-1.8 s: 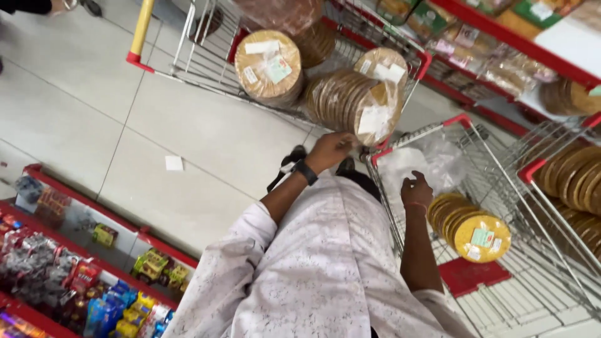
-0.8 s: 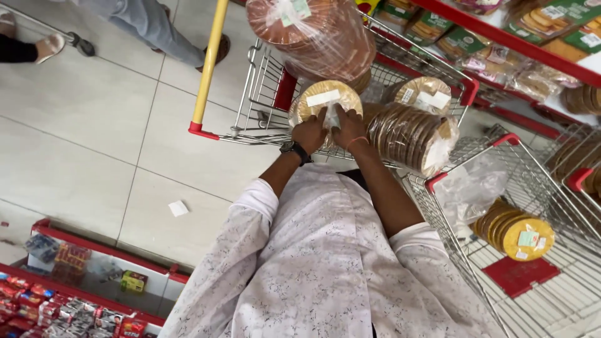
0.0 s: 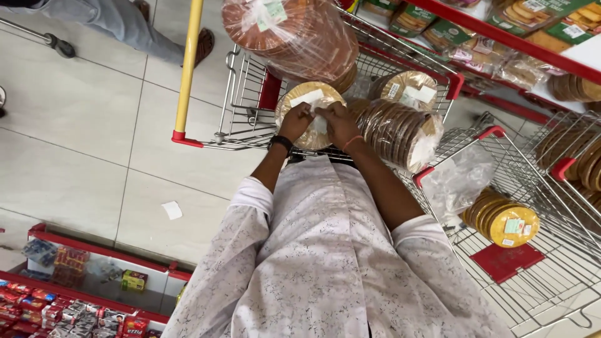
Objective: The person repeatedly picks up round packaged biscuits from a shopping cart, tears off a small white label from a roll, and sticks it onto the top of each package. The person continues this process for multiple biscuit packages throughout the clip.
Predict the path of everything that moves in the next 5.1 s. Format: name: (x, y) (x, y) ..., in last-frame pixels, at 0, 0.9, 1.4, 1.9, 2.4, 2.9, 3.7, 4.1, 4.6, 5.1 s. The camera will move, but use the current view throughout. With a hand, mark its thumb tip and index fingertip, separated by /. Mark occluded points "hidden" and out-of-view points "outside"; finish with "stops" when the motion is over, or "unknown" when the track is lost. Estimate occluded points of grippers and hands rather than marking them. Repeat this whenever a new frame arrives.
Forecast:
stack of round biscuit packs in a clear plastic bag: (400, 134) (400, 134) (400, 134) (400, 134) (397, 134) (409, 130) (436, 126) (443, 128) (432, 126) (429, 123)
white sheet of price labels: (424, 148) (424, 148) (424, 148) (424, 148) (424, 148) (428, 149) (449, 141) (450, 150) (450, 143) (447, 143)
left hand: (315, 115)/(311, 113) (318, 124)/(315, 119) (315, 124)/(314, 120) (312, 123)/(312, 119) (320, 121)/(318, 115) (419, 155)/(430, 135) (432, 158)/(436, 146) (429, 165)/(433, 149) stops
right hand: (331, 126)/(315, 110) (329, 124)/(329, 114) (324, 121)/(324, 117) (374, 126)/(378, 113) (427, 148)/(437, 138) (428, 139)/(435, 136) (451, 138)/(464, 126) (462, 142)/(460, 133) (466, 128)/(456, 124) (453, 123)/(452, 123)

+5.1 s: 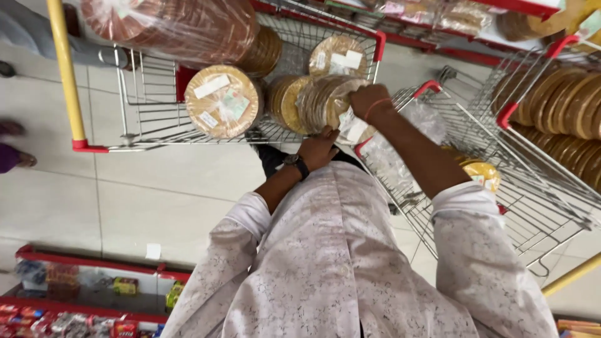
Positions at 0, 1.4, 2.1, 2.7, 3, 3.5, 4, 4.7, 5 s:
stack of round biscuit packs in a clear plastic bag: (335, 106) (343, 106) (353, 98) (351, 94) (354, 95) (340, 102) (355, 97) stops
white sheet of price labels: (353, 125) (350, 123) (357, 110) (356, 105) (354, 108) (345, 119) (359, 110) stops
left hand: (337, 155)/(338, 135) (337, 136)/(337, 129) (337, 122)/(339, 115) (342, 125)/(338, 125) (340, 126)/(342, 122) (322, 140)/(323, 134) (341, 132)/(337, 129) (330, 134)/(335, 132) (327, 149)/(328, 139)
right hand: (356, 102)/(359, 101) (361, 114)/(357, 112) (347, 118)/(351, 114) (350, 123)/(347, 115) (356, 112)/(354, 104) (417, 79)/(414, 75) (359, 125)/(360, 122) (369, 108)/(371, 109) (376, 109)/(377, 109)

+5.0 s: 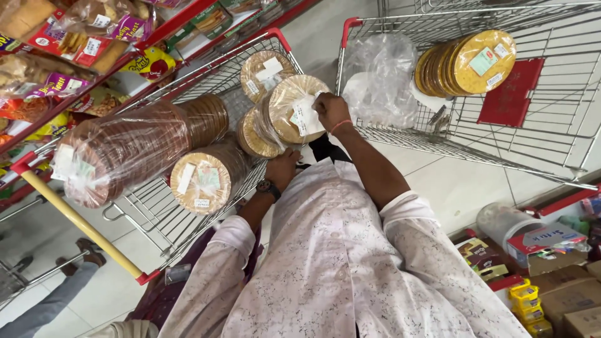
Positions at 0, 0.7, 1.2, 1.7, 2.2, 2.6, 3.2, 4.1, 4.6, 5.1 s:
stack of round biscuit packs in a clear plastic bag: (293, 110) (300, 109) (307, 109) (311, 108) (309, 108) (311, 109) stops
white sheet of price labels: (306, 115) (309, 118) (318, 116) (319, 115) (314, 117) (317, 118) (312, 145) (345, 146) (348, 155) (347, 158)
left hand: (302, 165)/(298, 157) (301, 131)/(297, 120) (306, 127)/(302, 107) (310, 129)/(307, 103) (312, 123)/(302, 106) (317, 119)/(307, 115) (302, 149)/(301, 148) (340, 179)/(340, 171) (336, 182)/(338, 170) (331, 147)/(332, 151)
right hand: (316, 106)/(317, 105) (358, 120)/(354, 102) (325, 149)/(310, 135) (322, 150)/(316, 133) (322, 153)/(315, 139) (325, 157)/(316, 145) (322, 156)/(329, 133) (357, 130)/(366, 120) (362, 137)/(373, 130) (360, 142)/(374, 134)

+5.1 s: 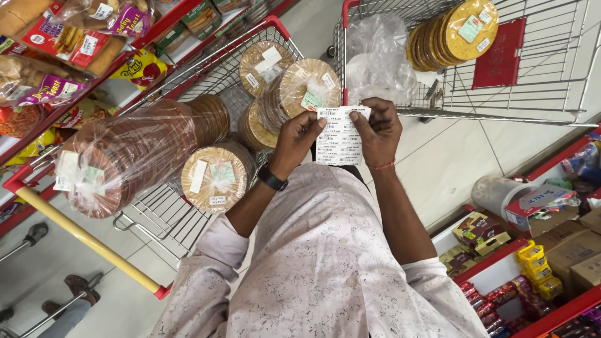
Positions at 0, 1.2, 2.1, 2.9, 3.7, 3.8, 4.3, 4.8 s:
stack of round biscuit packs in a clear plastic bag: (300, 93) (291, 103) (286, 112) (278, 126) (290, 127) (288, 128) (305, 125) (289, 138)
white sheet of price labels: (341, 135) (304, 173) (299, 166) (283, 184) (297, 167) (297, 173) (285, 186) (249, 222)
round yellow biscuit pack with a green label: hidden hidden hidden hidden (282, 135) (281, 138) (285, 156) (260, 186)
left hand: (324, 122)/(326, 127) (307, 151)/(302, 142) (286, 142)/(280, 140) (275, 158)/(265, 148) (281, 143)/(274, 142) (280, 150)/(275, 149) (261, 168)/(257, 170) (225, 207)/(227, 205)
right hand: (353, 115)/(365, 105) (329, 116)/(309, 109) (294, 123)/(285, 123) (280, 131)/(274, 133) (280, 136)/(266, 128) (282, 134)/(268, 126) (304, 118)/(293, 109) (259, 166)/(256, 155)

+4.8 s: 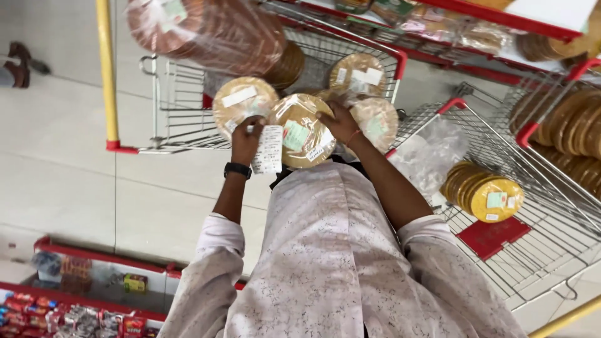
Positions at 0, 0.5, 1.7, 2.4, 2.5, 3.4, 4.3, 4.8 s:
white sheet of price labels: (268, 149) (228, 152) (241, 143) (254, 159) (256, 159) (256, 166) (247, 164) (247, 180)
round yellow biscuit pack with a green label: (302, 131) (241, 112) (240, 107) (240, 105) (240, 105) (252, 103) (259, 113) (273, 130)
left hand: (262, 121)/(263, 120) (208, 131)/(208, 132) (242, 136)/(235, 118) (252, 148)/(250, 125) (257, 145)/(251, 125) (253, 142)/(254, 141) (243, 132)/(234, 141) (251, 150)/(243, 146)
right hand: (316, 116)/(319, 106) (264, 118)/(270, 97) (242, 132)/(237, 122) (255, 122)/(254, 117) (249, 129)/(247, 123) (261, 114)/(266, 99) (275, 112)/(283, 107) (291, 146)/(303, 127)

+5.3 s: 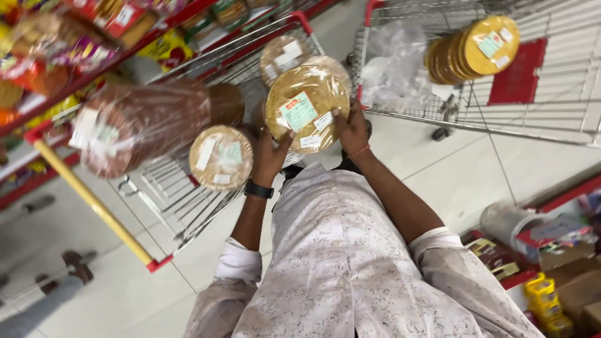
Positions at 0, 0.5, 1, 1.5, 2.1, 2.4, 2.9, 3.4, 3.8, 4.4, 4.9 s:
stack of round biscuit packs in a clear plastic bag: (324, 80) (324, 80) (324, 80) (324, 80) (324, 80) (339, 92) (344, 97) (346, 98) (348, 94) (341, 94) (356, 77)
white sheet of price labels: (343, 167) (443, 116) (506, 87) (502, 79) (440, 84) (360, 136) (336, 121) (310, 113) (307, 118) (322, 110) (336, 104)
round yellow biscuit pack with a green label: (307, 109) (451, 98) (507, 77) (500, 66) (515, 59) stops
left hand: (292, 133)/(281, 122) (453, 90)/(443, 90) (514, 67)/(503, 68) (506, 63)/(501, 60) (448, 74)/(436, 54) (361, 124)/(355, 120) (338, 121)/(339, 115) (322, 116)/(327, 104) (323, 115)/(325, 102) (324, 138)/(323, 134) (335, 92)/(327, 87)
right hand: (334, 110)/(340, 99) (483, 113)/(481, 114) (546, 82)/(543, 83) (519, 80)/(523, 81) (444, 75)/(450, 67) (373, 96)/(374, 87) (329, 94)/(322, 92) (323, 86)/(315, 83) (318, 84)/(310, 77) (318, 40)/(319, 38) (354, 81)/(349, 71)

